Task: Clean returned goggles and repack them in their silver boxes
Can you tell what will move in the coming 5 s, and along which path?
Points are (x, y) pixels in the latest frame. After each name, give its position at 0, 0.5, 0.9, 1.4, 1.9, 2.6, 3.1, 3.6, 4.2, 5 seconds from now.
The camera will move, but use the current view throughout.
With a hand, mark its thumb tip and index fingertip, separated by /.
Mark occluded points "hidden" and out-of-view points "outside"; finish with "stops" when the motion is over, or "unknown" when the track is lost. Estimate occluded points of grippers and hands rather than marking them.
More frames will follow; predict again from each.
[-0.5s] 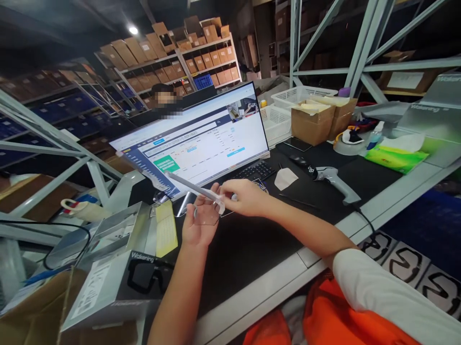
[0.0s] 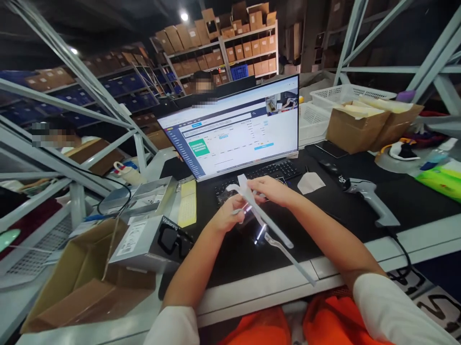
clear goggles: (254, 220) (213, 178) (218, 177) (225, 178) (233, 186) (213, 174) (223, 170) (228, 175) (225, 179) (216, 177)
white protective paper strip: (243, 184) (279, 164) (283, 163) (280, 164) (266, 173) (260, 174) (258, 169) (251, 180) (240, 178) (219, 176)
left hand: (243, 216)/(252, 207) (217, 183)/(216, 180) (217, 186)/(207, 181) (218, 187)/(207, 181) (224, 191)/(213, 181) (218, 190)/(222, 182) (228, 184)/(224, 182) (232, 187)/(224, 183) (231, 186)/(221, 182) (225, 185)/(216, 177)
right hand: (244, 183)/(252, 199) (278, 161)/(281, 165) (286, 163)/(287, 165) (285, 162)/(283, 164) (281, 167)/(277, 169) (241, 191)/(246, 193) (254, 180)/(257, 187) (270, 182)/(261, 175) (274, 171)/(265, 149) (268, 185)/(266, 178)

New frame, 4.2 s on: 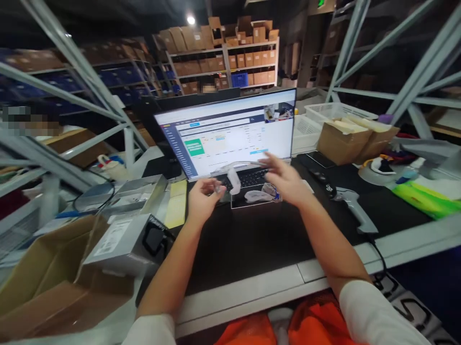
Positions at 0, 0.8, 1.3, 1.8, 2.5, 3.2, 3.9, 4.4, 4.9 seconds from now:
clear goggles: (220, 180) (211, 178) (189, 188) (142, 196) (221, 194) (216, 186) (216, 190) (249, 228) (243, 184)
white protective paper strip: (234, 180) (214, 176) (193, 186) (145, 196) (231, 194) (221, 181) hidden hidden hidden
white translucent sleeve bag: (256, 196) (259, 195) (285, 164) (273, 184) (250, 224) (237, 207) (224, 193) (260, 229) (249, 192)
left hand: (225, 187)/(215, 183) (219, 186)/(211, 177) (200, 194)/(195, 179) (163, 202)/(166, 182) (221, 206)/(218, 193) (217, 197)/(213, 186) (223, 197)/(211, 184) (248, 225)/(249, 205) (236, 203)/(237, 198)
right hand: (268, 175)/(261, 153) (261, 189)/(259, 182) (298, 153)/(297, 159) unknown

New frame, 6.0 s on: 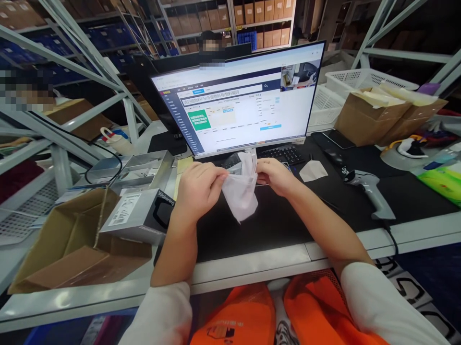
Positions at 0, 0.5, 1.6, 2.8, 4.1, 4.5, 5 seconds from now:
white translucent sleeve bag: (241, 192) (249, 180) (242, 209) (297, 180) (272, 168) (260, 176) (250, 182)
gray pouch with blue drawstring: (288, 171) (288, 171) (288, 171) (257, 181) (244, 195) (237, 194) (228, 195)
left hand: (224, 174)/(226, 177) (232, 177)/(232, 181) (241, 178)/(242, 179) (249, 159)/(249, 171) (234, 153)/(252, 159) (246, 165)/(251, 176) (240, 160)/(245, 169)
right hand: (251, 170)/(259, 175) (256, 164)/(262, 174) (237, 204)/(235, 192) (278, 159)/(283, 175) (301, 136)/(283, 159) (269, 162)/(252, 159) (258, 176)/(243, 177)

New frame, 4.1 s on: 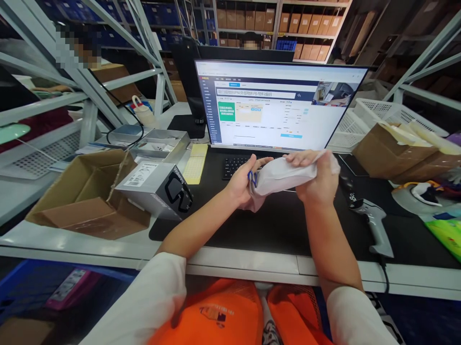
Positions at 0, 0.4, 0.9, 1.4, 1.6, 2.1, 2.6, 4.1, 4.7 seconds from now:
white translucent sleeve bag: (290, 173) (276, 178) (263, 181) (282, 157) (280, 160) (275, 160) (269, 168) (276, 182) (276, 185)
gray pouch with blue drawstring: (255, 192) (251, 188) (241, 187) (257, 173) (260, 169) (257, 169) (250, 171) (268, 187) (268, 189)
left hand: (256, 151)/(271, 161) (266, 164)/(266, 176) (260, 158)/(261, 168) (254, 157)/(249, 161) (250, 160)/(246, 167) (247, 160)/(243, 169) (264, 179)/(255, 189) (268, 183)/(260, 184) (264, 170)/(260, 176)
right hand: (330, 150)/(304, 167) (289, 167)/(270, 160) (273, 177)/(257, 175) (299, 151)/(290, 148) (292, 155)/(285, 153) (284, 156)/(281, 155) (275, 160)/(273, 170) (275, 173)/(283, 186) (272, 175)/(288, 187)

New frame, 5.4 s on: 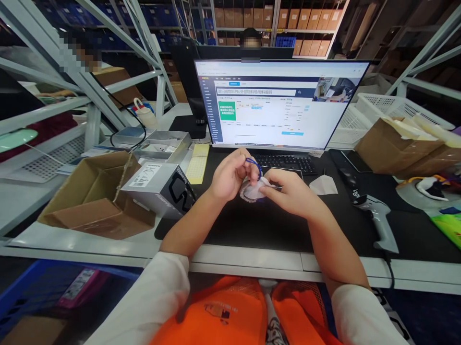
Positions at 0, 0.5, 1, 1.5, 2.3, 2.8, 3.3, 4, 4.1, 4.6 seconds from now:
white translucent sleeve bag: (256, 189) (266, 169) hidden hidden hidden hidden hidden hidden hidden hidden
gray pouch with blue drawstring: (251, 187) (261, 184) (265, 176) (264, 175) (268, 177) (275, 175) (246, 185) (313, 168) (350, 154) (384, 143)
black glasses case: hidden hidden hidden hidden hidden (295, 179) (295, 179) (274, 177) (279, 176) (271, 160)
left hand: (248, 153)/(243, 166) (255, 177)/(241, 187) (260, 171)/(258, 174) (269, 168)/(259, 171) (262, 174)/(254, 178) (256, 160)/(240, 170) (195, 132)/(202, 163) (271, 178)/(267, 181) (271, 181)/(267, 183) (258, 154)/(250, 156)
right hand: (260, 187)/(269, 191) (268, 182)/(262, 180) (271, 177)/(267, 163) (270, 173)/(269, 172) (281, 167)/(282, 169) (321, 148)/(325, 143) (290, 172)/(286, 166) (347, 152)/(344, 161) (393, 144)/(386, 151) (427, 150)/(437, 139)

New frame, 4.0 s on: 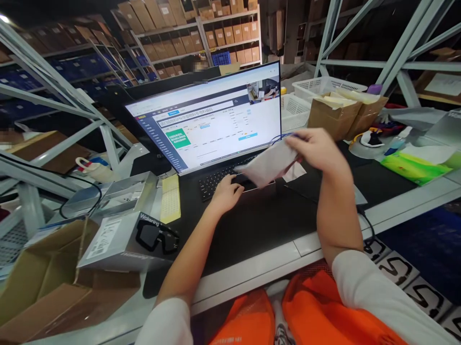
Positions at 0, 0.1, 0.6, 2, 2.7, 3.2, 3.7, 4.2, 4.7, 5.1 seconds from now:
gray pouch with blue drawstring: (268, 163) (293, 139) (317, 120) (255, 227) (256, 222) (258, 221) (239, 230) (249, 226) (249, 226) hidden
black glasses case: (247, 182) (252, 179) (233, 169) (254, 241) (256, 227) (259, 225) (247, 236) (254, 229) (250, 232) (251, 220)
left hand: (242, 185)/(241, 188) (244, 187)/(243, 190) (215, 170)/(210, 175) (247, 243)/(233, 214) (237, 236)/(234, 237) (244, 243)/(242, 239) (244, 242)/(237, 232) (235, 234)/(236, 241) (251, 256)/(241, 225) (242, 245)/(233, 218)
right hand: (285, 141)/(287, 149) (316, 122)/(315, 129) (345, 115)/(348, 105) (268, 229)/(266, 218) (272, 211)/(278, 213) (277, 217)/(276, 218) (241, 232)/(250, 231) (275, 227)/(269, 221) (255, 239)/(242, 213) (266, 232)/(252, 206)

